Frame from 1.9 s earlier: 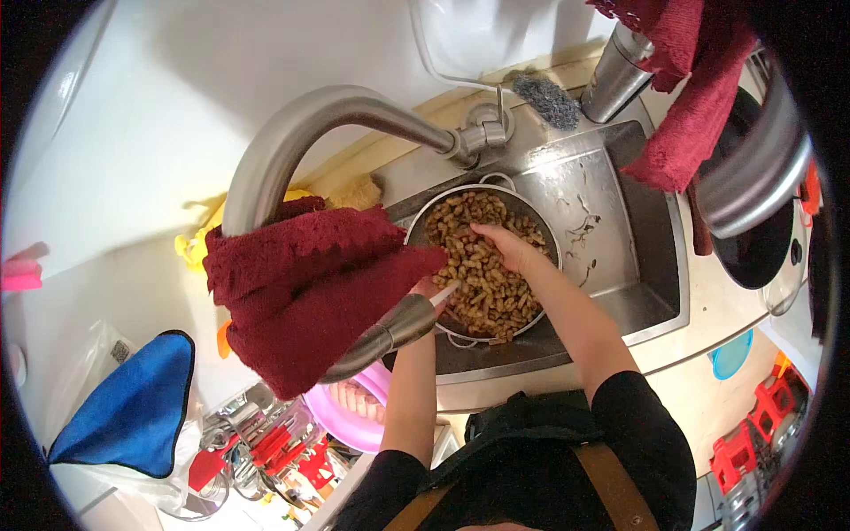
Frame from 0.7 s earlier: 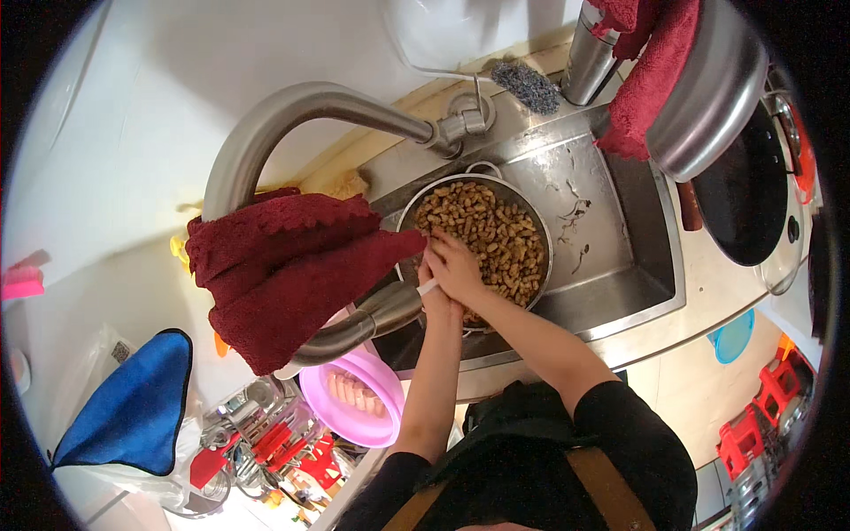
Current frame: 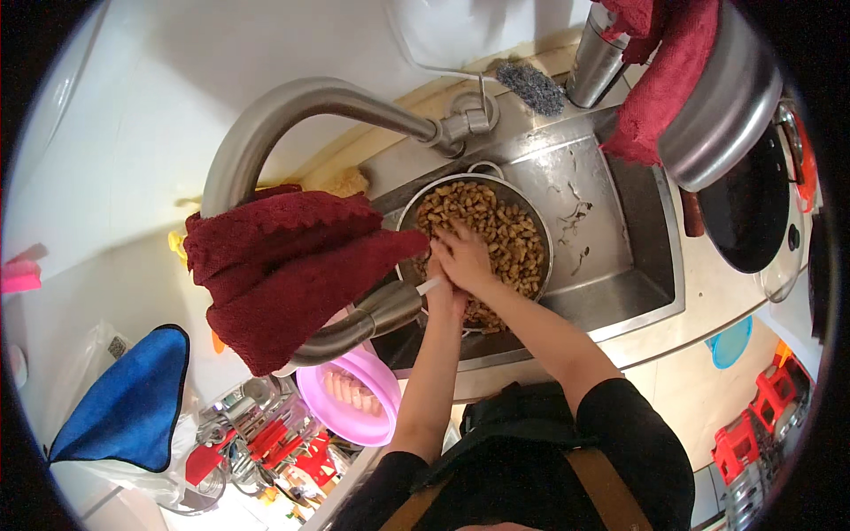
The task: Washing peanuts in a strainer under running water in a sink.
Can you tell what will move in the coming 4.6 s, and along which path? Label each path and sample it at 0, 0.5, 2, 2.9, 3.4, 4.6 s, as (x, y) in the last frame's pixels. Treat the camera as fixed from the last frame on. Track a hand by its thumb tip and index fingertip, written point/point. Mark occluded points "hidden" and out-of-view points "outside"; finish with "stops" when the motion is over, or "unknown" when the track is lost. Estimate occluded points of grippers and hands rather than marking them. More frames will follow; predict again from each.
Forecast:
peanuts in shells: (483, 244) (457, 257) (460, 248) (465, 256) (465, 254) (463, 265)
left hand: (433, 253)/(447, 239) (432, 267)/(425, 258) (465, 285)/(460, 282) (430, 278)/(403, 264) (437, 269)/(423, 273) (423, 289)/(424, 280)
right hand: (440, 249)/(441, 233) (443, 207)/(444, 200) (475, 271)/(476, 274) (552, 260)/(551, 248) (476, 290)/(492, 262) (484, 272)/(483, 244)

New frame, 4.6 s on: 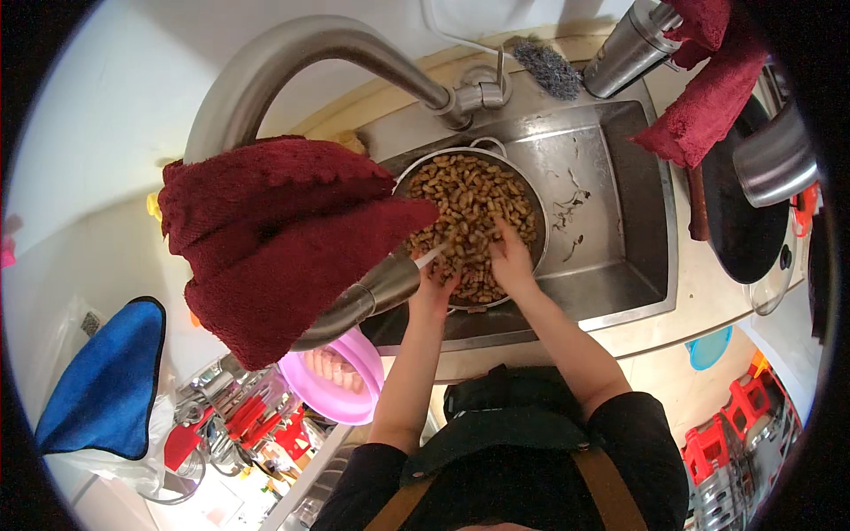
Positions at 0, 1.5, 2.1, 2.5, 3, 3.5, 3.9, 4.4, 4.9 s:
peanuts in shells: (467, 239) (462, 239) (450, 244) (471, 226) (472, 222) (480, 218) (470, 218) (469, 225) (457, 232)
left hand: (424, 258)/(426, 250) (412, 246)/(432, 237) (383, 255)/(407, 239) (401, 235)/(416, 227) (398, 248)/(411, 234) (428, 253)/(443, 234) (420, 234)/(436, 217) (445, 249)/(422, 231) (400, 244)/(408, 238)
right hand: (489, 248)/(491, 220) (478, 203)/(467, 213) (448, 215)/(433, 220) (429, 229)/(428, 228) (411, 266)/(415, 237) (432, 229)/(437, 210) (425, 256)/(424, 235) (492, 231)/(504, 209) (487, 195)/(485, 201)

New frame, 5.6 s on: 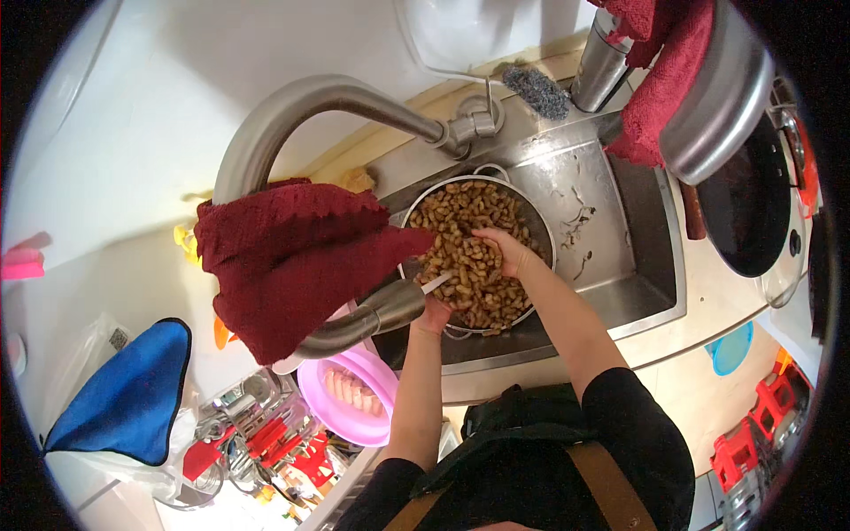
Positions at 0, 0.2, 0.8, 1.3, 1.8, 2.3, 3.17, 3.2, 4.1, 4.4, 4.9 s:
peanuts in shells: (467, 265) (462, 266) (476, 249) (469, 251) (475, 259) (475, 259) (475, 259) (475, 259) (475, 259) (474, 261) (467, 266)
left hand: (417, 273)/(436, 260) (413, 277)/(432, 261) (427, 266)/(437, 253) (437, 263)/(444, 260) (443, 255)/(450, 259) (471, 252)/(475, 249) (446, 286)/(437, 282) (447, 295)/(435, 291) (455, 288)/(453, 288) (466, 290)/(445, 292) (449, 278)/(461, 269)
right hand: (474, 231)/(463, 242) (471, 234)/(452, 241) (426, 281)/(428, 264) (467, 249)/(473, 239) (485, 217)/(493, 217) (497, 244)/(500, 240) (585, 242)/(595, 231) (575, 250)/(586, 239) (510, 280)/(510, 268) (527, 295)/(526, 259) (475, 263)/(482, 249)

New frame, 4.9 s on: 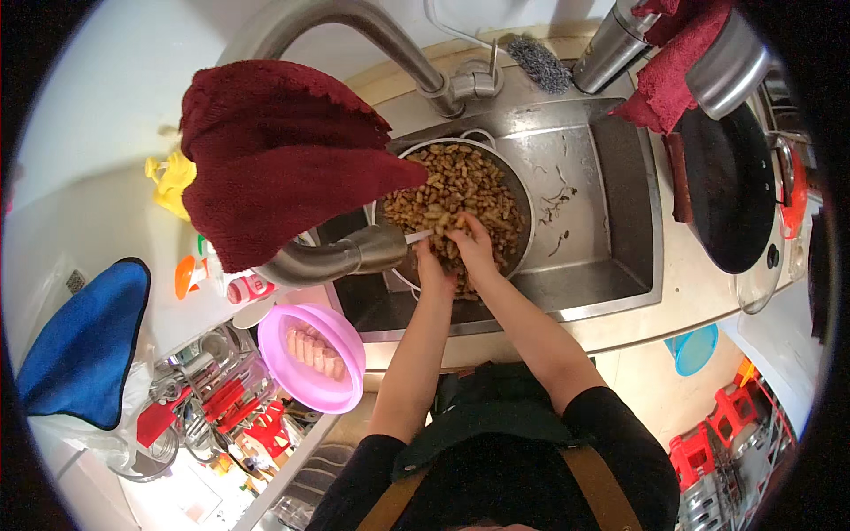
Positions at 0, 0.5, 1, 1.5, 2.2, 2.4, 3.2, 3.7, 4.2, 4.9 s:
peanuts in shells: (449, 223) (456, 212) (468, 205) (470, 208) (422, 226) stops
left hand: (422, 241)/(435, 234) (397, 222)/(412, 214) (413, 222)/(422, 211) (405, 228)/(417, 224) (446, 239)/(438, 237) (425, 254)/(419, 258) (398, 271)/(390, 273) (474, 276)/(447, 262) (466, 266)/(454, 259) (442, 266)/(440, 265)
right hand: (451, 227)/(459, 214) (418, 226)/(419, 219) (420, 213)/(418, 200) (431, 208)/(433, 209) (426, 201)/(430, 203) (440, 197)/(448, 195) (507, 226)/(512, 214) (524, 242)/(529, 228) (506, 277)/(507, 260) (463, 258)/(456, 244)

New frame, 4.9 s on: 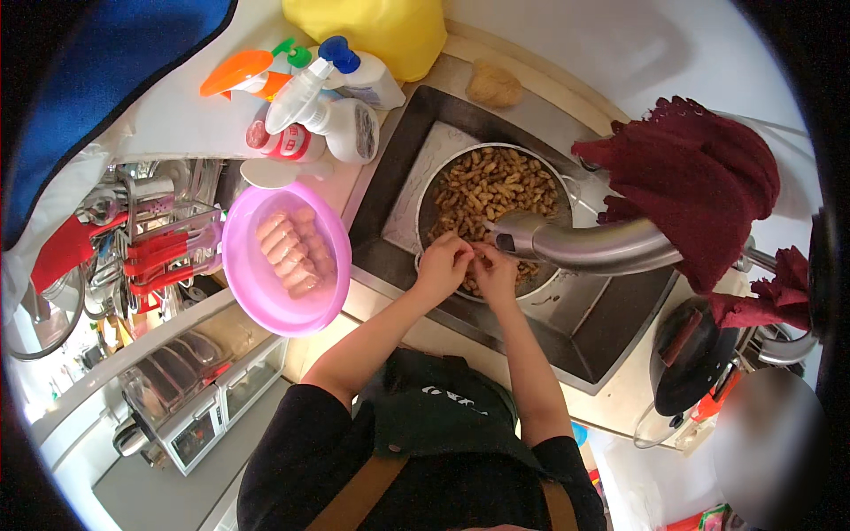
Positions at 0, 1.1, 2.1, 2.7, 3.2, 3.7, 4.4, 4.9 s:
peanuts in shells: (489, 207) (489, 207) (505, 242) (495, 239) (479, 226) (524, 229) stops
left hand: (468, 255)/(466, 253) (447, 227)/(448, 224) (445, 213)/(447, 221) (426, 203)/(440, 206) (424, 203)/(435, 200) (454, 188)/(462, 186) (455, 194)/(473, 191) (451, 195)/(467, 191)
right hand: (477, 257)/(480, 242) (575, 293)/(588, 288) (513, 221)/(504, 225) (505, 214)/(489, 212) (476, 200)/(461, 195) (471, 207)/(474, 198) (465, 215)/(475, 201) (484, 202)/(486, 190)

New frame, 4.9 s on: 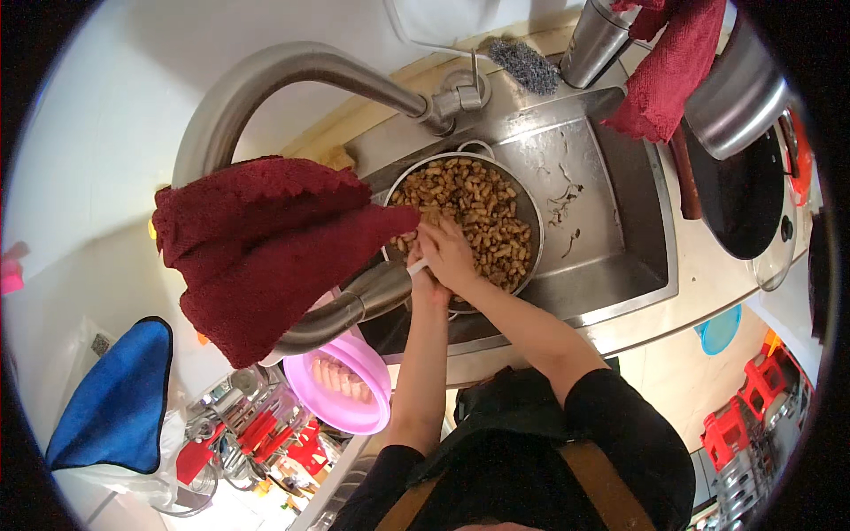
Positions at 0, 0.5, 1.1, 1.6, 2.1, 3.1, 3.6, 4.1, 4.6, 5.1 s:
peanuts in shells: (465, 226) (451, 232) (462, 233) (462, 233) (462, 233) (466, 234) (444, 248) (434, 249) (459, 230) (448, 231)
left hand: (407, 252)/(417, 236) (423, 249)/(425, 243) (440, 252)/(426, 238) (441, 248)/(439, 238) (415, 237)/(412, 236) (427, 252)/(431, 245) (385, 267)/(402, 247) (389, 252)/(398, 240) (406, 243)/(419, 229) (400, 253)/(405, 234)
right hand: (424, 238)/(421, 226) (454, 230)/(457, 217) (459, 205)/(460, 202) (536, 201)/(526, 202) (508, 214)/(503, 200) (468, 191)/(460, 204) (456, 210)/(433, 218) (426, 234)/(412, 235) (410, 273)/(407, 252) (407, 263)/(406, 247)

